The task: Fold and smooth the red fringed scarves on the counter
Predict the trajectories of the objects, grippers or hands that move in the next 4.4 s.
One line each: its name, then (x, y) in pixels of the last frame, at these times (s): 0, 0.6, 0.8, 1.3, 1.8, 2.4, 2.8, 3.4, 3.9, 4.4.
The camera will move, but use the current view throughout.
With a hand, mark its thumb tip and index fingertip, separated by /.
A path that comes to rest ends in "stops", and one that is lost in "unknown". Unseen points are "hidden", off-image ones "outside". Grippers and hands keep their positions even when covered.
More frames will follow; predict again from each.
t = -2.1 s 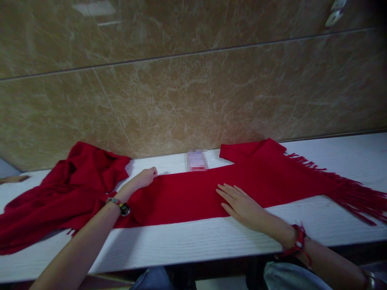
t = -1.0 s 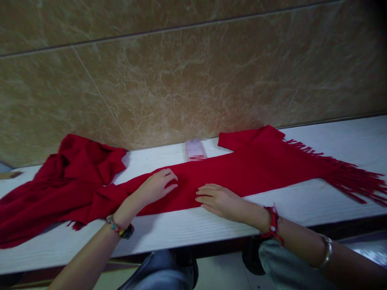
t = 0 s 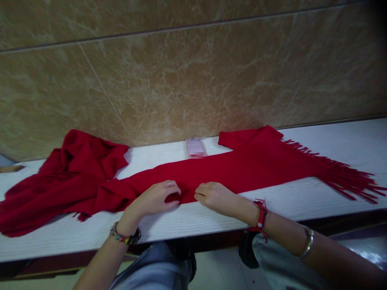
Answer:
red fringed scarf: (192, 179) (191, 179) (191, 179) (191, 180) (191, 181) (196, 177) (195, 179) (203, 178) stops
left hand: (178, 201)/(182, 196) (175, 195)/(180, 196) (176, 198)/(178, 199) (176, 200)/(178, 204) (179, 199)/(183, 193) (187, 185)/(190, 175) (191, 188)/(188, 173) (189, 189)/(184, 170) stops
right hand: (199, 199)/(199, 201) (195, 199)/(194, 197) (197, 198)/(198, 200) (200, 199)/(199, 201) (200, 208)/(194, 201) (202, 213)/(191, 197) (203, 191)/(199, 174) (232, 181)/(227, 166) (257, 170)/(249, 159) (223, 185)/(215, 169)

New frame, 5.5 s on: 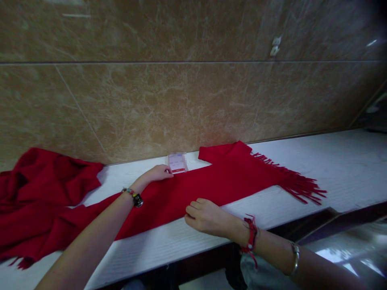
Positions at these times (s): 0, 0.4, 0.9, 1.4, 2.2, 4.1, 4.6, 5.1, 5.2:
red fringed scarf: (180, 196) (182, 195) (185, 188) (205, 172) (230, 179) (174, 195) (175, 194) (177, 190) (177, 190)
left hand: (172, 176)/(171, 176) (176, 177)/(177, 177) (179, 166)/(180, 164) (218, 137)/(218, 135) (247, 149)/(248, 147) (116, 170)/(123, 166) unknown
right hand: (191, 219)/(191, 221) (190, 217)/(188, 218) (199, 208)/(197, 211) (261, 173)/(254, 175) (287, 173)/(282, 175) (216, 192)/(208, 183) (218, 191)/(213, 193) stops

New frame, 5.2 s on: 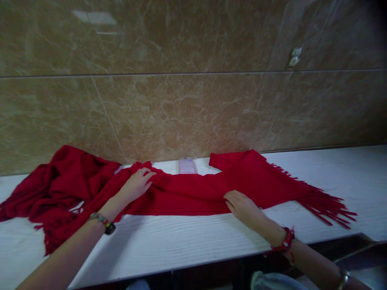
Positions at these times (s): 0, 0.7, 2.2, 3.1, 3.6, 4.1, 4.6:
red fringed scarf: (187, 194) (189, 197) (198, 187) stops
left hand: (151, 181)/(156, 175) (162, 216)/(167, 197) (206, 201)/(209, 203) (199, 206)/(215, 204) (204, 206)/(217, 202) (206, 204)/(211, 204) (207, 205)/(210, 207)
right hand: (228, 201)/(224, 203) (225, 207)/(217, 202) (258, 201)/(253, 203) (260, 204)/(255, 203) (264, 198)/(260, 199) (269, 198)/(262, 197) (275, 197)/(266, 196)

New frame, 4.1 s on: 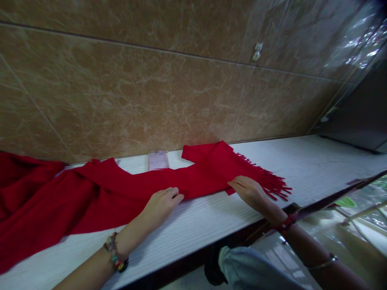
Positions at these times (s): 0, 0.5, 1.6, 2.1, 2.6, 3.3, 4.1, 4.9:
red fringed scarf: (164, 182) (165, 182) (166, 184) (166, 184) (166, 185) (165, 185) (165, 185) (159, 196)
left hand: (175, 200)/(181, 200) (176, 202)/(179, 204) (178, 207)/(182, 208) (177, 207)/(184, 210) (181, 209)/(186, 209) (176, 205)/(179, 209) (180, 205)/(183, 207) (140, 201)/(146, 199)
right hand: (233, 186)/(228, 186) (238, 185)/(231, 184) (240, 187)/(234, 188) (240, 187)/(238, 191) (212, 201)/(208, 199) (213, 201)/(211, 201) (207, 203)/(207, 205) (185, 210)/(180, 201)

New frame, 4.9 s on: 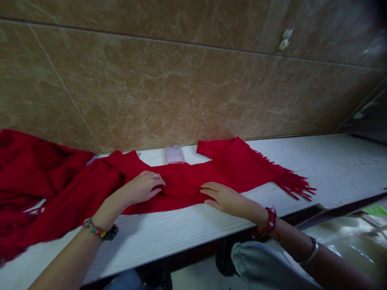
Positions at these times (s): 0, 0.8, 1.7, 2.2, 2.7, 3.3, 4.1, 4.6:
red fringed scarf: (178, 186) (170, 187) (172, 188) (172, 189) (172, 190) (182, 186) (182, 185) (185, 185)
left hand: (161, 189)/(166, 188) (122, 191)/(130, 192) (145, 201)/(152, 201) (142, 209)/(152, 209) unknown
right hand: (204, 200)/(197, 192) (188, 204)/(181, 200) (190, 205)/(186, 203) (191, 207)/(188, 207) (190, 209)/(186, 206) (189, 199)/(185, 180) (195, 195)/(190, 178) (251, 169)/(247, 159)

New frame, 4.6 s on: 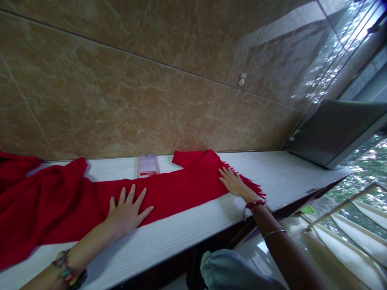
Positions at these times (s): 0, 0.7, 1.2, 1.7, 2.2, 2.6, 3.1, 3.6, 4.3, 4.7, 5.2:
red fringed scarf: (157, 197) (157, 197) (149, 201) (147, 202) (145, 200) (147, 200) (149, 199) (153, 197) (157, 192) (150, 193) (154, 195)
left hand: (150, 207)/(145, 190) (149, 207)/(144, 190) (121, 181)/(121, 181) (118, 183)/(118, 182) (131, 196)/(127, 182) (130, 196)/(123, 184) (133, 198)/(130, 184) (147, 212)/(142, 194) (175, 192)/(166, 176) (184, 189)/(176, 178) (191, 202)/(191, 190)
right hand: (220, 179)/(217, 170) (216, 167)/(214, 160) (170, 175)/(170, 172) (178, 172)/(177, 173) (153, 199)/(150, 184) (170, 187)/(173, 176) (179, 192)/(179, 180) (180, 200)/(178, 186) (203, 177)/(200, 166) (215, 168)/(213, 162) (204, 199)/(197, 190)

